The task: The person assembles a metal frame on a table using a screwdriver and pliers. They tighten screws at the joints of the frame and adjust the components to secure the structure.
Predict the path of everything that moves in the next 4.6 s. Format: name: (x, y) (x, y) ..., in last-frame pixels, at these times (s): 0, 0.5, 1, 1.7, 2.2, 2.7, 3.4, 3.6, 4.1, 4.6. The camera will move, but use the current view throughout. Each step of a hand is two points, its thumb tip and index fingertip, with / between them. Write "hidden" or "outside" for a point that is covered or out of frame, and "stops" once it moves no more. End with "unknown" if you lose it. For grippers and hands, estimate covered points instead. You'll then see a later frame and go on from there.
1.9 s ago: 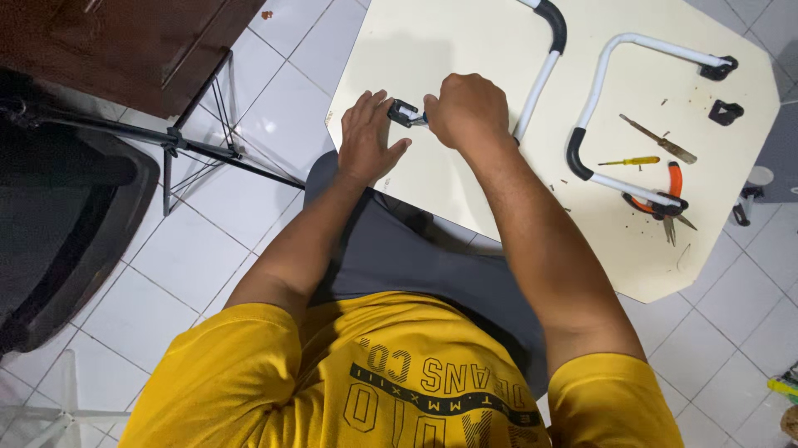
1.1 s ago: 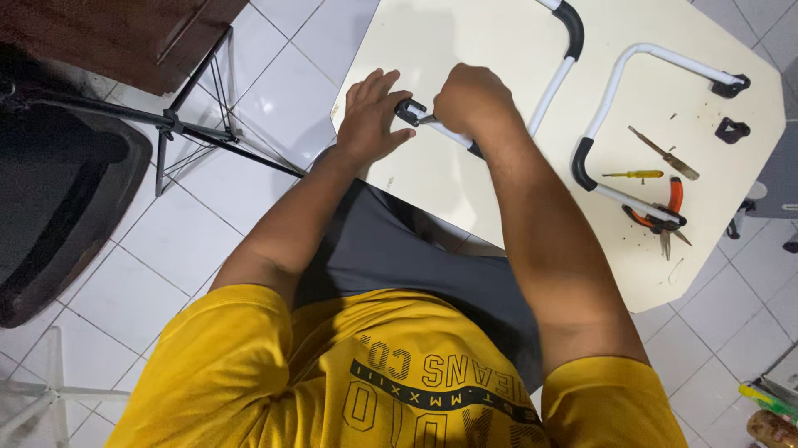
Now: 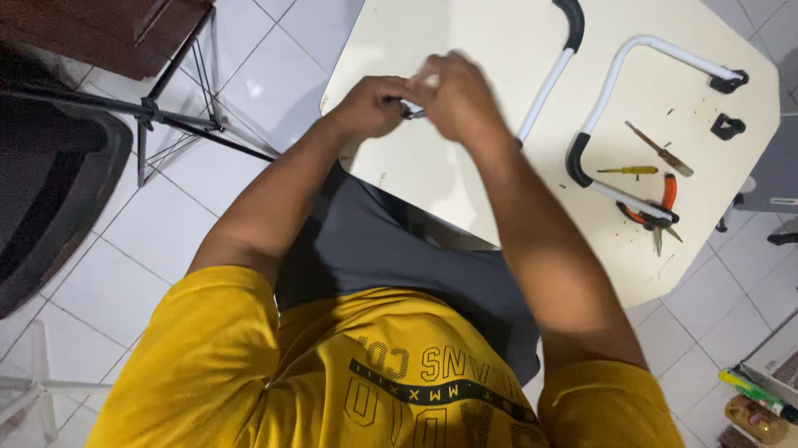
blue-handled screwdriver: (418, 113) hidden hidden hidden (418, 121) (455, 125) (541, 149) stops
small yellow screwdriver: (631, 171) (631, 171) (631, 171) (631, 171) (631, 171) (631, 171) (631, 171) (631, 171) (621, 167) (516, 139)
left hand: (407, 107)/(423, 104) (411, 60)/(439, 46) (494, 83)/(474, 66) (483, 81)/(469, 52) (394, 85)/(393, 56) (392, 146)/(353, 90) (402, 143)/(363, 92) (405, 142)/(363, 91) (400, 141)/(360, 90) (406, 129)/(395, 87)
right hand: (419, 85)/(422, 89) (432, 81)/(422, 90) (410, 98)/(422, 66) (405, 114)/(408, 89) (397, 119)/(403, 108) (441, 131)/(440, 131) (548, 165)/(551, 174) (593, 170)/(589, 175) (635, 170)/(642, 172) (513, 143)/(515, 135)

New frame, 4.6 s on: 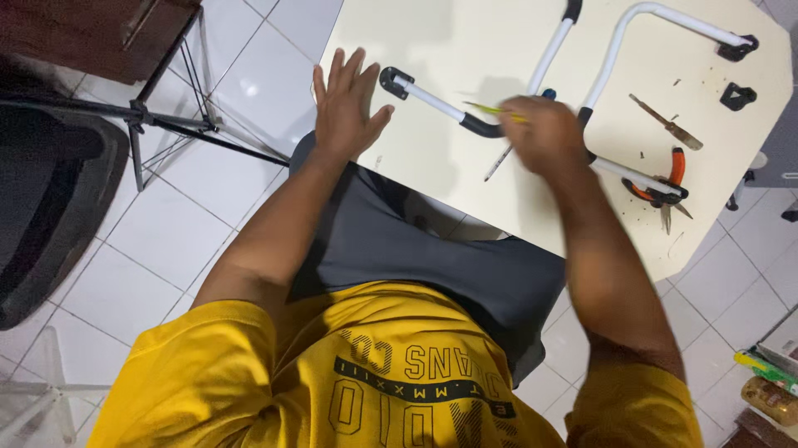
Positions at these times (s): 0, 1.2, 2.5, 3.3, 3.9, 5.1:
small yellow screwdriver: (505, 115) (406, 94) hidden hidden hidden hidden
left hand: (390, 112)/(374, 68) (387, 105)/(360, 52) (381, 98)/(324, 41) stops
right hand: (503, 118)/(505, 110) (419, 92)/(428, 92) (433, 98)/(432, 94) (428, 100)/(426, 95) (434, 99)/(429, 99) (424, 92)/(422, 86)

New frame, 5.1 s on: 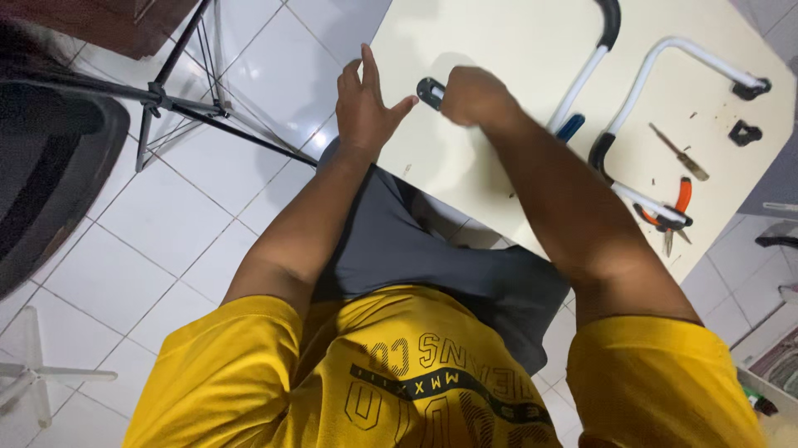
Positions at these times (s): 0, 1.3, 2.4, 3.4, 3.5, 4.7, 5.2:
small yellow screwdriver: hidden (455, 112) (499, 208) (593, 210) (601, 209) (584, 218) (584, 218)
screwdriver with translucent brown handle: (681, 154) (681, 154) (681, 154) (681, 154) (681, 154) (687, 143) (533, 154)
left hand: (415, 103)/(362, 44) (418, 107)/(366, 46) (468, 187)/(465, 188) (437, 119)/(431, 87) (441, 119)/(438, 86) (420, 129)/(415, 79) (418, 113)/(423, 81)
right hand: (460, 105)/(457, 98) (468, 112)/(477, 114) (490, 218)/(484, 216) (574, 211)/(587, 199) (582, 210)/(595, 197) (688, 164)/(689, 153) (528, 170)/(530, 153)

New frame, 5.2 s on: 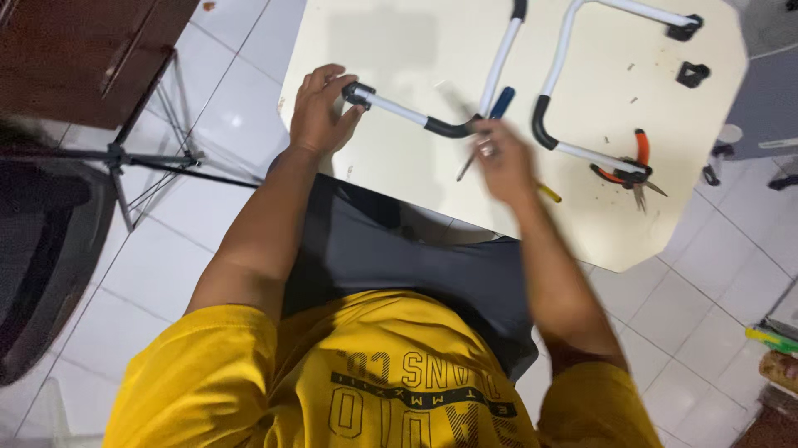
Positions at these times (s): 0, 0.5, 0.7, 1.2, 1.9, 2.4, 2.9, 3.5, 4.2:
screwdriver with translucent brown handle: (475, 128) (424, 146) (434, 141) (432, 112) (397, 93) (387, 99) (395, 103) (399, 84) hidden
right hand: (479, 146)/(477, 128) (428, 167)/(430, 145) (431, 154)/(434, 139) (437, 103)/(446, 101) (385, 97)/(399, 92) (401, 104)/(406, 102) (408, 107)/(415, 105) (419, 84)/(420, 79) (387, 95)/(387, 85)

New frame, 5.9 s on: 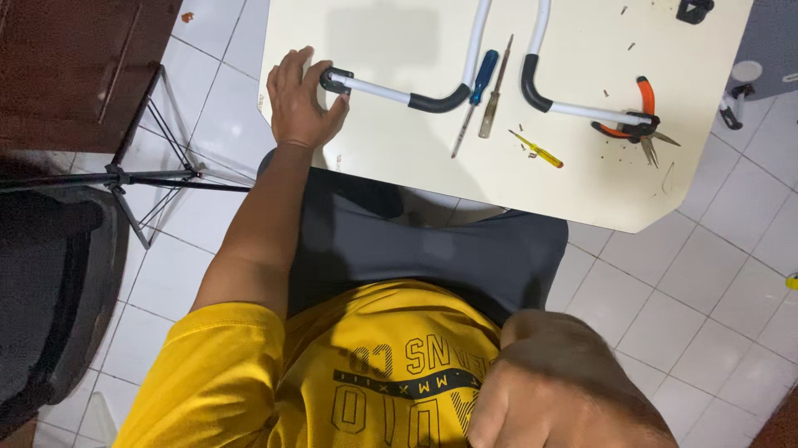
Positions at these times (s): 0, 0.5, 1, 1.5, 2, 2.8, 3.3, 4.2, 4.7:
blue-handled screwdriver: (475, 97) (475, 97) (475, 97) (475, 97) (475, 97) (475, 97) (494, 89) (407, 78) (407, 110)
small yellow screwdriver: (539, 151) (539, 151) (539, 151) (539, 151) (538, 144) (560, 158) stops
left hand: (342, 98)/(328, 65) (346, 103)/(331, 70) (351, 103)/(335, 67) (350, 100)/(334, 62) (348, 97)/(332, 62) (337, 88)/(334, 64) (326, 94)/(315, 59) (361, 141)/(330, 103) (376, 160)/(298, 106)

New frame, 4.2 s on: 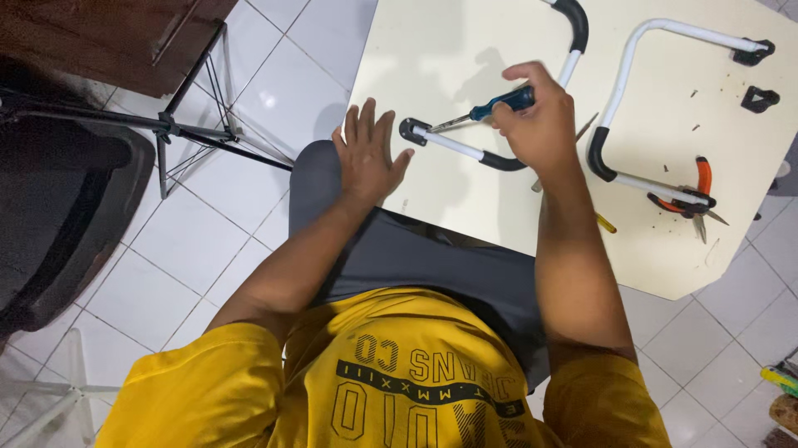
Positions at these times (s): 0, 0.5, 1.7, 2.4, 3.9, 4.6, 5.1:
blue-handled screwdriver: (481, 113) (467, 141) (457, 148) hidden hidden hidden hidden
left hand: (409, 156)/(389, 113) (418, 176)/(358, 110) (418, 179)/(362, 114) (410, 161)/(368, 105) (392, 111)/(363, 84) (443, 123)/(435, 81) (467, 139)/(473, 105)
right hand: (500, 107)/(507, 88) (473, 147)/(476, 135) (482, 151)/(485, 153) (465, 152)/(469, 151) (461, 155)/(464, 154) (450, 136)/(464, 126) (453, 142)/(449, 136)

